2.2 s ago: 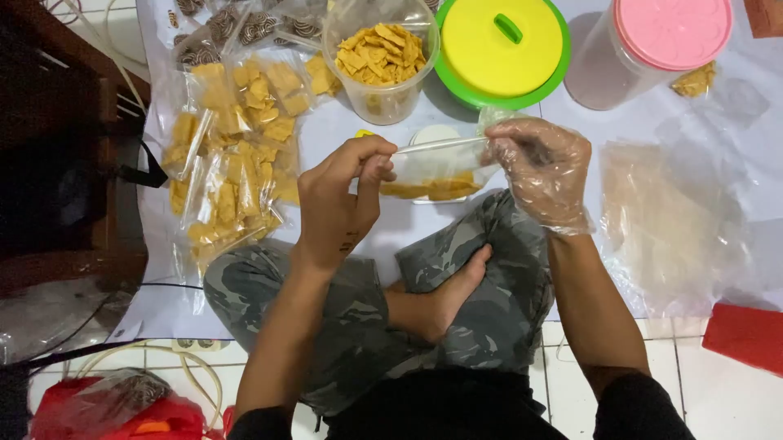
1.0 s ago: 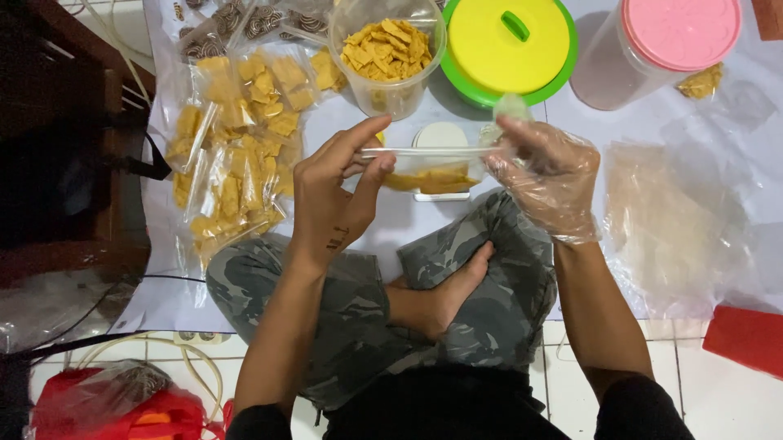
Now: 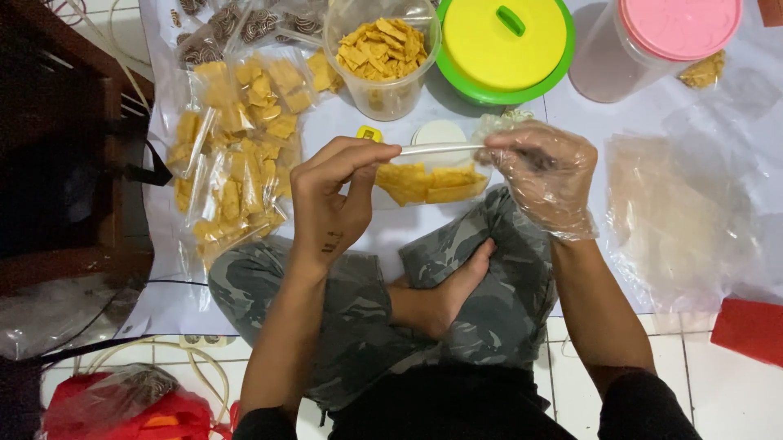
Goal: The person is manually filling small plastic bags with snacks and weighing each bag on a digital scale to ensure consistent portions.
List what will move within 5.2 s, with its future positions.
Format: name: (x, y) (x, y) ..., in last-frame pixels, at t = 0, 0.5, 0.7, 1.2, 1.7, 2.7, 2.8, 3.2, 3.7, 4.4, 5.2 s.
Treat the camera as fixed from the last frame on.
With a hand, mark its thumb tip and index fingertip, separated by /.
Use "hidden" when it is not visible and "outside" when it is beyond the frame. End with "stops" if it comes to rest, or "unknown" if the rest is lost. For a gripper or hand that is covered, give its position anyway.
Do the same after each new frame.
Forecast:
clear bag of yellow chips: (432, 176) (428, 183) (431, 193) (425, 206) (462, 196) (452, 217) (452, 218) (452, 223) (450, 228) stops
yellow tape dispenser: (368, 134) (368, 134) (368, 134) (368, 134) (368, 134) (378, 122) (376, 121) (373, 130) (369, 133) (372, 140) (370, 151)
left hand: (372, 149)/(398, 143) (387, 162)/(387, 129) (390, 166)/(400, 157) (394, 176)/(403, 175) (363, 187)/(354, 173) (372, 168)/(373, 176) (373, 168)/(373, 175) (369, 169)/(370, 177) (367, 166)/(368, 168) (359, 170)/(367, 175) (362, 184)/(368, 192)
right hand: (492, 148)/(490, 144) (483, 169)/(483, 158) (465, 198)/(461, 150) (448, 201)/(433, 193) (481, 190)/(479, 182) (468, 210)/(466, 204) (469, 212)/(466, 206) (470, 217)/(465, 213) (469, 223)/(463, 220) stops

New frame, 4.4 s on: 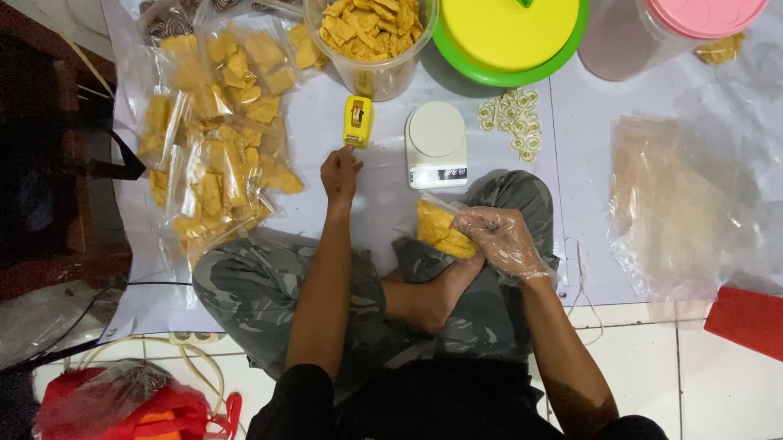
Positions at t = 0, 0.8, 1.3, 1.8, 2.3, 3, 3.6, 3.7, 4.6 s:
clear bag of yellow chips: (444, 227) (442, 229) (442, 229) (456, 192) (450, 187) (454, 203) (471, 216) (468, 215) (172, 134)
left hand: (345, 149)/(355, 154) (350, 163)/(355, 172) (352, 163)/(358, 175) (391, 168)/(403, 181) (457, 207)/(467, 219) (466, 193)/(458, 228) (479, 212)/(480, 197) (473, 216)/(470, 206) (132, 161)/(147, 157)
right hand: (464, 223)/(457, 219) (463, 224)/(457, 217) (463, 224)/(457, 219) (482, 189)/(476, 183) (480, 202)/(467, 190) (485, 217)/(463, 202) (502, 226)/(487, 216) (498, 230)/(487, 220) (615, 208)/(631, 180)

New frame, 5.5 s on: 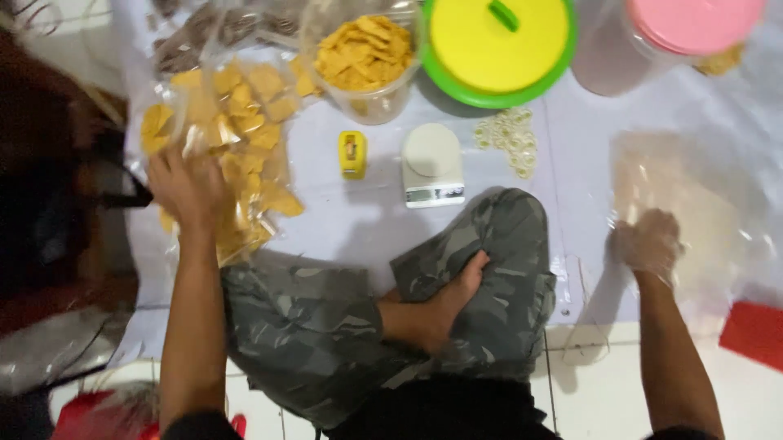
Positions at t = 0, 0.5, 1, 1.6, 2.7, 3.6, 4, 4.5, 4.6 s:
clear plastic bag: hidden hidden (661, 225) (452, 187) (412, 219) (315, 154) (326, 149) stops
left hand: (209, 161)/(185, 136) (311, 207)/(310, 193) (402, 231)/(382, 193) (411, 205)/(418, 200) (434, 234)/(415, 186) (314, 162)/(310, 142) (341, 163)/(335, 144) (340, 165)/(323, 130) (335, 164)/(312, 126)
right hand: (624, 223)/(644, 230) (665, 217)/(671, 221) (691, 188)/(673, 197) (521, 154)/(516, 131) (415, 180)/(426, 229) (353, 79)/(334, 38) (355, 83)/(353, 55) (367, 63)/(366, 46) (377, 51)/(368, 36)

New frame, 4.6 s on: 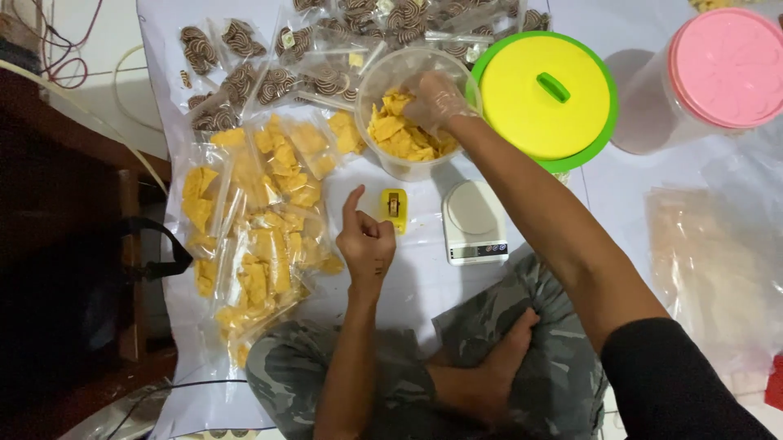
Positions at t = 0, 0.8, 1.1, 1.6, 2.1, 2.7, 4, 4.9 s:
clear plastic bag: (377, 214) (400, 104) (400, 106) (425, 121) (446, 153) (383, 199) (374, 221) (467, 200)
handful of yellow chips: hidden (464, 67) (454, 89) (452, 112) (440, 141) (367, 222) (362, 232) (447, 201)
left hand: (380, 223)/(361, 187) (415, 89)/(383, 19) (426, 104)/(395, 36) (450, 127)/(412, 49) (484, 179)/(419, 97) (339, 222)/(361, 207) (333, 224)/(357, 212) (445, 224)/(435, 213)
right hand: (414, 108)/(403, 92) (488, 66)/(480, 59) (469, 89)/(464, 77) (459, 112)/(461, 92) (491, 141)/(467, 89) (444, 191)/(411, 165) (425, 204)/(417, 192) (519, 198)/(502, 196)

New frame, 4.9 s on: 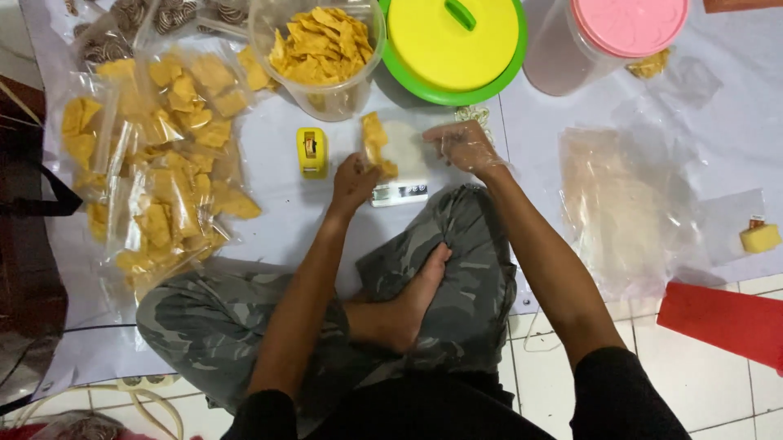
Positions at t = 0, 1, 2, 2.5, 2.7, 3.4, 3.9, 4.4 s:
clear plastic bag: (398, 144) (400, 142) (393, 192) (373, 205) (381, 216) (378, 210) (371, 215) (369, 210)
handful of yellow chips: (377, 144) (385, 140) (403, 233) (377, 229) (379, 235) (380, 227) (374, 233) (361, 225)
left hand: (376, 168)/(369, 159) (338, 177)/(335, 165) (365, 200)/(377, 189) (346, 195)/(358, 182) (351, 207)/(367, 207) (338, 201)/(347, 195) (317, 205)/(326, 199) (314, 219)/(328, 210)
right hand: (445, 139)/(428, 137) (455, 146)/(452, 138) (467, 112)/(435, 68) (401, 200)/(386, 196) (412, 195)/(403, 198) (421, 190)/(413, 198) (419, 197)/(409, 184) (418, 210)/(412, 200)

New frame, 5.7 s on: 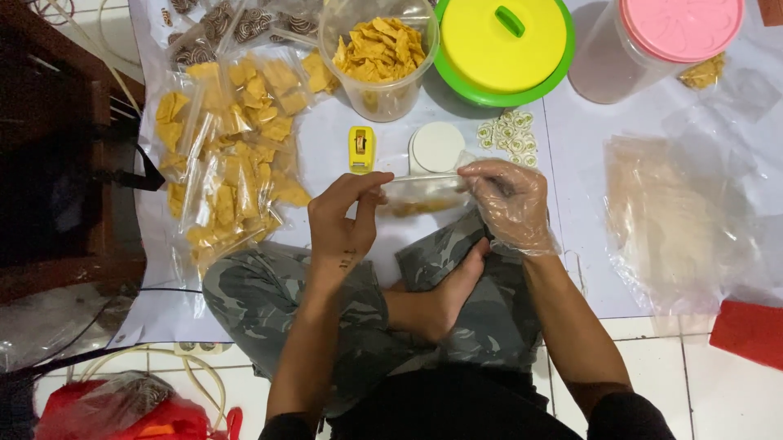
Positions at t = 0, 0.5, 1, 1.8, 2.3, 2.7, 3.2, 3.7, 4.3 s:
clear plastic bag: (423, 194) (422, 185) (423, 188) (422, 192) (422, 190) (420, 191) (424, 195) (425, 211) (422, 219)
handful of yellow chips: (421, 207) (420, 191) (421, 194) (422, 202) (419, 200) (420, 197) (425, 199) (415, 215) (419, 223)
left hand: (373, 185)/(391, 176) (375, 176)/(383, 165) (379, 182)/(389, 169) (376, 179)/(371, 151) (367, 176)/(387, 170) (375, 170)/(384, 161) (385, 186)/(391, 169) (404, 195)/(411, 191) (396, 186)/(406, 195)
right hand: (470, 178)/(463, 172) (466, 170)/(464, 162) (463, 181)/(466, 174) (460, 179)/(462, 151) (473, 177)/(464, 169) (463, 170)/(459, 162) (467, 186)/(466, 169) (430, 209)/(416, 191) (439, 217)/(428, 206)

